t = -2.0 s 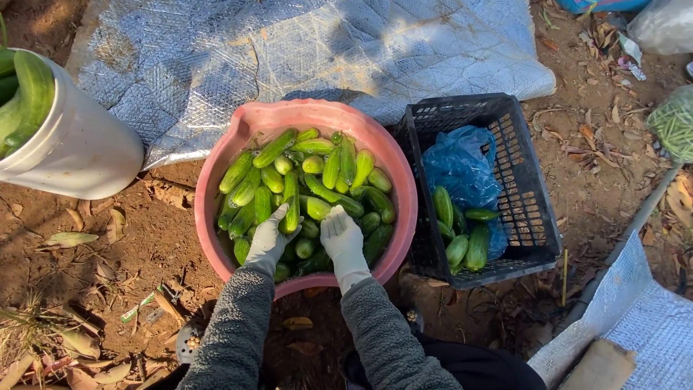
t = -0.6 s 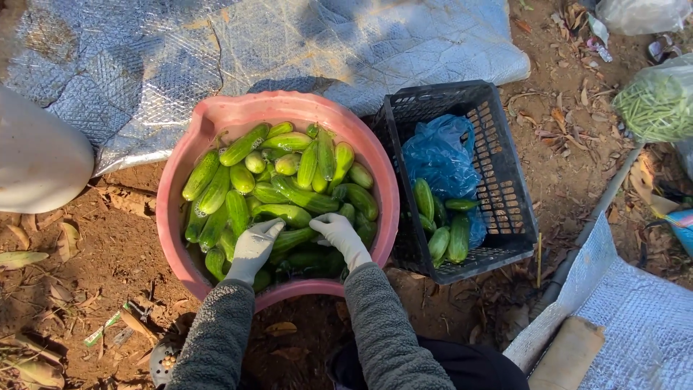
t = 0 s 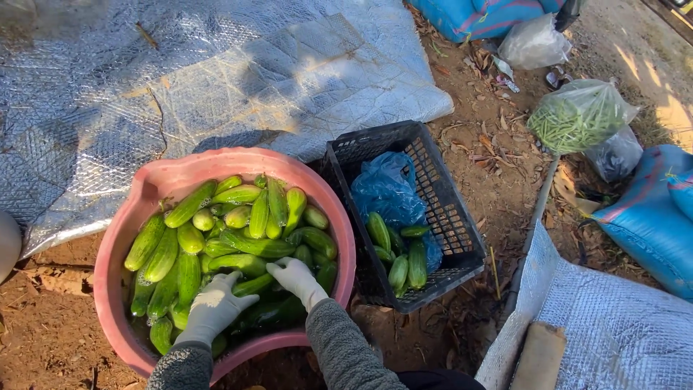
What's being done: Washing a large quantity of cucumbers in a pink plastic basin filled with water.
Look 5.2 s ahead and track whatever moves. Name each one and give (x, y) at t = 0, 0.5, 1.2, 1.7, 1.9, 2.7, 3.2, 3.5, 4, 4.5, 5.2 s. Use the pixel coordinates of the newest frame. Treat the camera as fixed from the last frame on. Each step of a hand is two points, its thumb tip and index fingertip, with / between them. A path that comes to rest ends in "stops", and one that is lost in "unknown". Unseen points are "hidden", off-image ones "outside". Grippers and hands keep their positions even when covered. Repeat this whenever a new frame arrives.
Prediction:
green cucumber: (253, 285) (246, 285) (251, 286) (358, 202) (410, 221) (402, 236) stops
green cucumber: (236, 264) (236, 264) (236, 264) (236, 264) (236, 264) (236, 264) (232, 275) (244, 272) (243, 285) (239, 288) (248, 279)
left hand: (258, 296)/(241, 274) (249, 290)/(225, 273) (232, 270)/(223, 271) (227, 267)/(234, 268) (237, 272)/(233, 271) (240, 281)/(230, 274) (238, 289)/(236, 277) (246, 278)/(230, 273) (250, 291)/(227, 286) (230, 268)/(221, 289) (248, 280)/(230, 278)
right hand: (267, 266)/(272, 269) (265, 271)/(274, 272) (257, 288)/(263, 277) (367, 218)/(366, 218) (412, 224)/(411, 234) (278, 247)/(277, 240) (249, 284)/(250, 258) (248, 276)/(258, 259) (267, 271)/(266, 269) (255, 272)/(265, 270) (267, 277)/(269, 262)

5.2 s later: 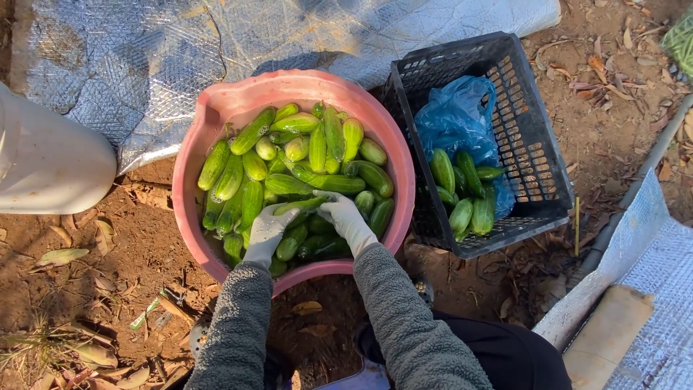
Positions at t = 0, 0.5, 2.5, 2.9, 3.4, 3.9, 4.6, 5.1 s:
green cucumber: (300, 206) (308, 213) (289, 207) (301, 225) (298, 212) (298, 213) (284, 208) (288, 203)
left hand: (302, 207)/(286, 204) (311, 228)/(295, 202) (293, 185)/(285, 191) (305, 208)/(311, 203) (291, 202)/(299, 205) (286, 196)/(291, 205) (272, 198)/(282, 201) (285, 218)/(276, 197)
right hand: (320, 206)/(322, 192) (321, 193)/(328, 203) (307, 189)/(298, 180) (298, 184)/(322, 158) (335, 186)/(319, 186) (308, 184)/(302, 180) (323, 191)/(315, 187) (316, 183)/(309, 179)

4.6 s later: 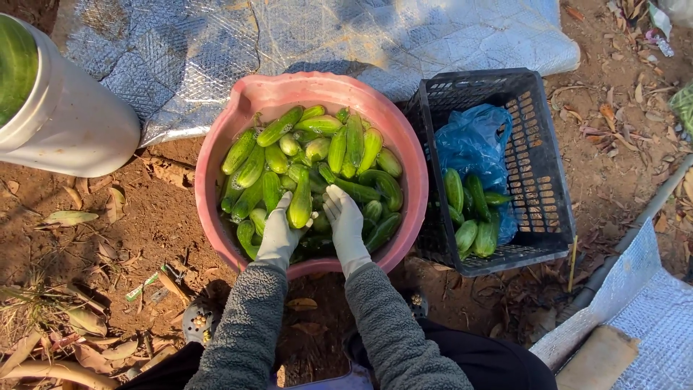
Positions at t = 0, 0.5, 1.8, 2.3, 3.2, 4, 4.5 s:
green cucumber: (301, 202) (306, 197) (316, 208) stops
left hand: (288, 191)/(297, 196) (297, 212)/(291, 191) (306, 202)/(292, 200) (311, 193)/(297, 200) (320, 206)/(300, 195) (312, 193)/(299, 202) (324, 190)/(317, 200)
right hand: (340, 191)/(332, 186) (335, 182)/(327, 178) (331, 200)/(333, 198) (332, 197)/(331, 194) (330, 204)/(329, 198) (325, 203)/(329, 202) (328, 183)/(328, 171)

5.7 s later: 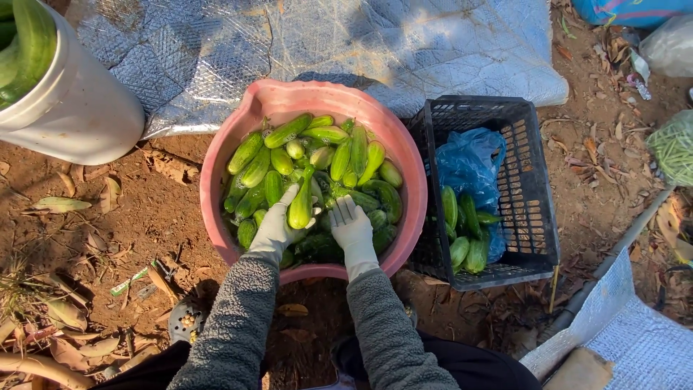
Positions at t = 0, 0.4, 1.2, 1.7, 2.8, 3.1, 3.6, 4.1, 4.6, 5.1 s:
green cucumber: (301, 202) (298, 202) (317, 217) (301, 207) (310, 220) (320, 220) (302, 208) (304, 211) (306, 213) (312, 224)
left hand: (294, 180)/(307, 192) (289, 189)/(298, 199) (315, 195)/(320, 204) (296, 195)/(302, 201) (320, 193)/(322, 180) (321, 187)/(326, 183) (297, 192)/(301, 198) (307, 199)/(301, 199) (304, 197)/(297, 198) (312, 210)/(316, 198)
right hand: (357, 206)/(347, 198) (346, 194)/(336, 187) (335, 179)/(332, 179) (344, 204)/(334, 197) (306, 194)/(311, 168) (323, 183)/(341, 156) (353, 197)/(337, 191) (346, 204)/(335, 199) (337, 200)/(321, 189) (313, 193)/(337, 172)

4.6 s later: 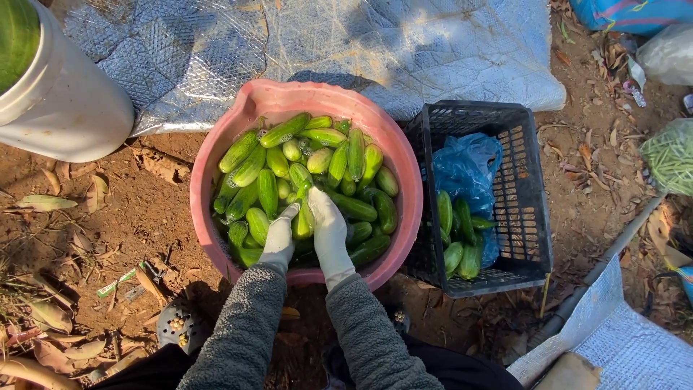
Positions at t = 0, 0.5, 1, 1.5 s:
left hand: (302, 199)/(294, 199) (310, 212)/(314, 200) (327, 199)/(312, 193) (297, 217)/(301, 207)
right hand: (335, 202)/(319, 190) (312, 196)/(336, 174) (348, 191)/(331, 188) (341, 202)/(333, 199)

